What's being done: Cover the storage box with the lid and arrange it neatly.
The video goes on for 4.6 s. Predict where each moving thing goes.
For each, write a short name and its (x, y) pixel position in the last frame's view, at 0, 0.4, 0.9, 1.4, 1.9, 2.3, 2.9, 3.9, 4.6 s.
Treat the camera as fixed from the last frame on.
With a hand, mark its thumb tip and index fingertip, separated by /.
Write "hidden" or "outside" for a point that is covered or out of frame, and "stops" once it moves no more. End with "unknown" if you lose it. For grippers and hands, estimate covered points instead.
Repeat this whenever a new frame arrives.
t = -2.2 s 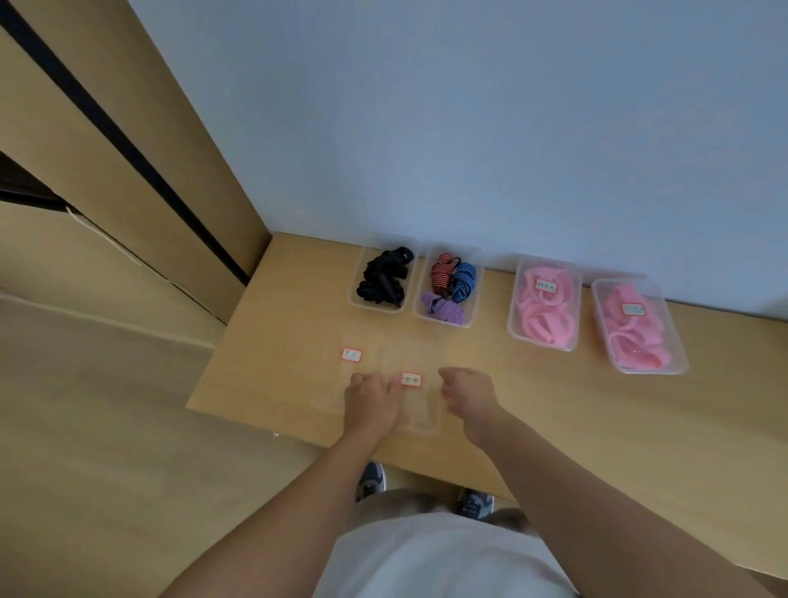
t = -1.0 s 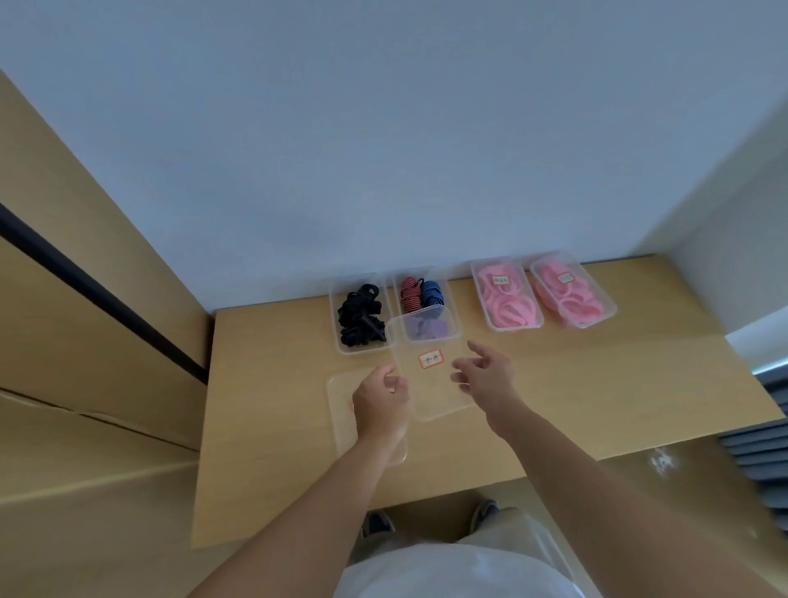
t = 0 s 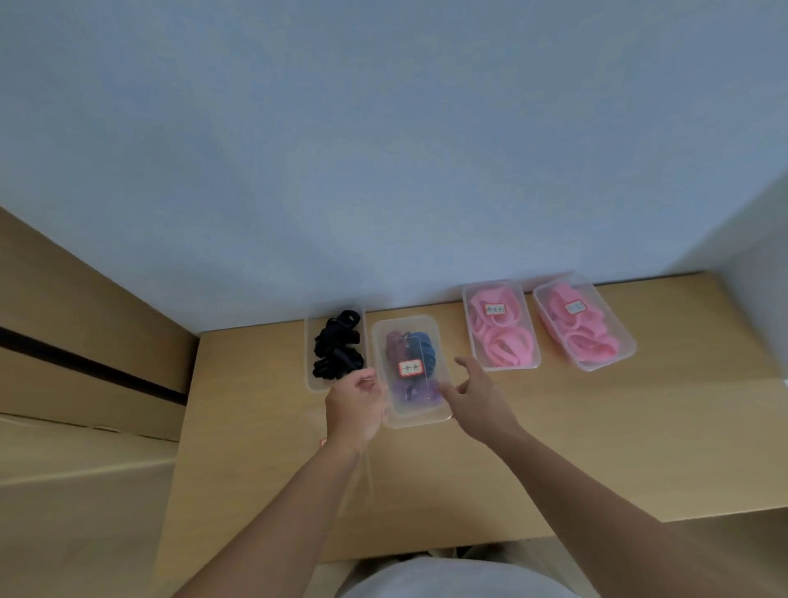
clear plastic lid with red-bordered label: (412, 370) (413, 366) (415, 365) (413, 364) (413, 365) (413, 365) (414, 366) (413, 366) (417, 354)
left hand: (377, 384)/(373, 368) (379, 377)/(390, 378) (385, 378)/(388, 367) (385, 370)/(378, 348) (393, 373)/(382, 347) (428, 420)/(388, 330) (431, 416)/(388, 326) (430, 404)/(386, 349) (432, 389)/(390, 342)
right hand: (442, 382)/(454, 361) (424, 367)/(431, 351) (429, 355)/(429, 334) (404, 356)/(409, 326) (402, 368)/(410, 336) (397, 366)/(396, 331) (395, 369)/(394, 327) (402, 372)/(413, 330) (401, 354)/(398, 322)

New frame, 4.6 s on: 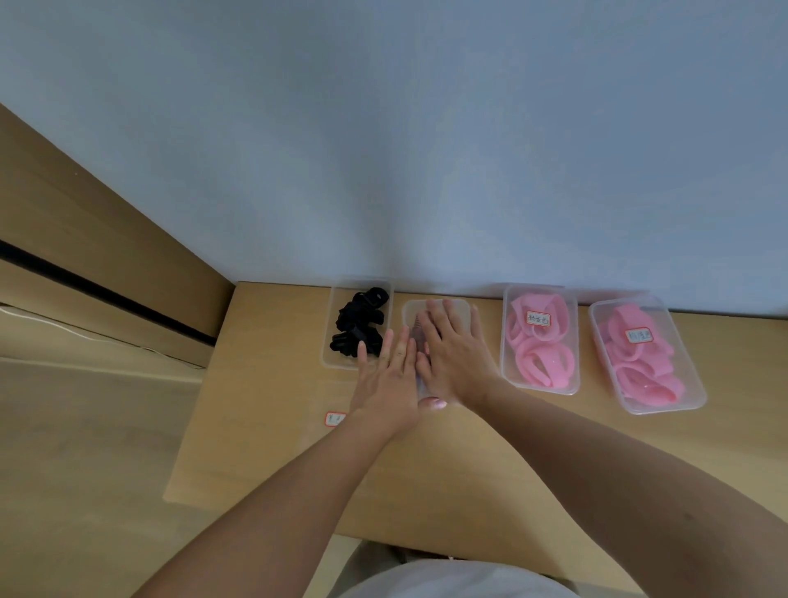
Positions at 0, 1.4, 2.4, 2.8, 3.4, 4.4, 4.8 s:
clear plastic lid with red-bordered label: (335, 435) (303, 454) (318, 386) (345, 330) (353, 323) (355, 325) (349, 342)
clear box of black straps: (359, 323) (359, 323) (359, 323) (359, 323) (359, 323) (359, 323) (352, 343)
left hand: (444, 393)/(411, 333) (282, 473)/(276, 484) (281, 413)/(290, 401) (312, 366)/(314, 330) (311, 352)/(317, 318) (318, 356)/(319, 326) (311, 376)/(316, 345)
right hand: (419, 349)/(425, 312) (355, 443)/(347, 454) (352, 416)/(362, 410) (379, 378)/(388, 323) (378, 367)/(394, 312) (378, 374)/(395, 320) (361, 371)/(390, 326)

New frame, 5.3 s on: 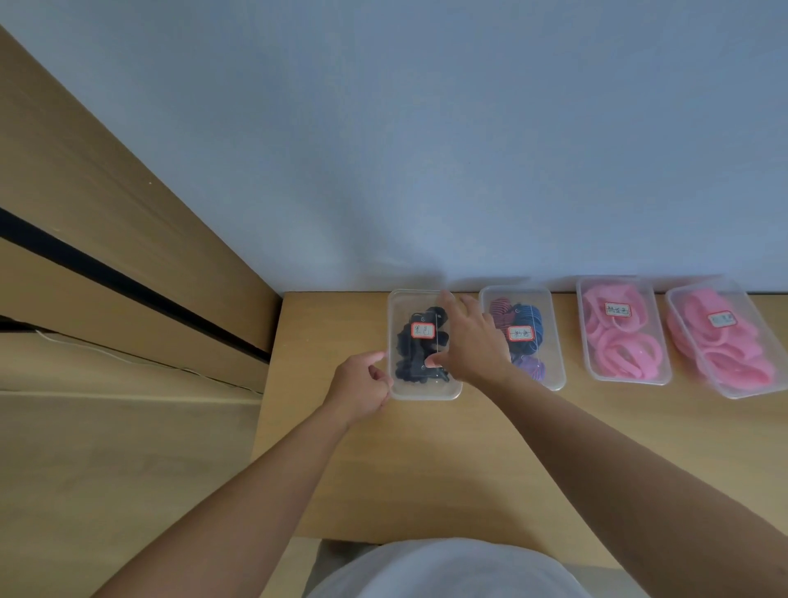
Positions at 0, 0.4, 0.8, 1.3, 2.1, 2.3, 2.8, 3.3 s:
left hand: (383, 380)/(384, 348) (404, 358)/(391, 347) (412, 356)/(404, 346) (427, 378)/(384, 319) (432, 393)/(392, 323) (434, 395)/(399, 313) (437, 401)/(410, 305) (441, 402)/(415, 301)
right hand: (427, 366)/(445, 297) (422, 363)/(443, 290) (423, 357)/(444, 289) (416, 348)/(445, 294) (398, 349)/(415, 309) (400, 351)/(413, 310) (413, 346)/(422, 304) (415, 344)/(432, 303)

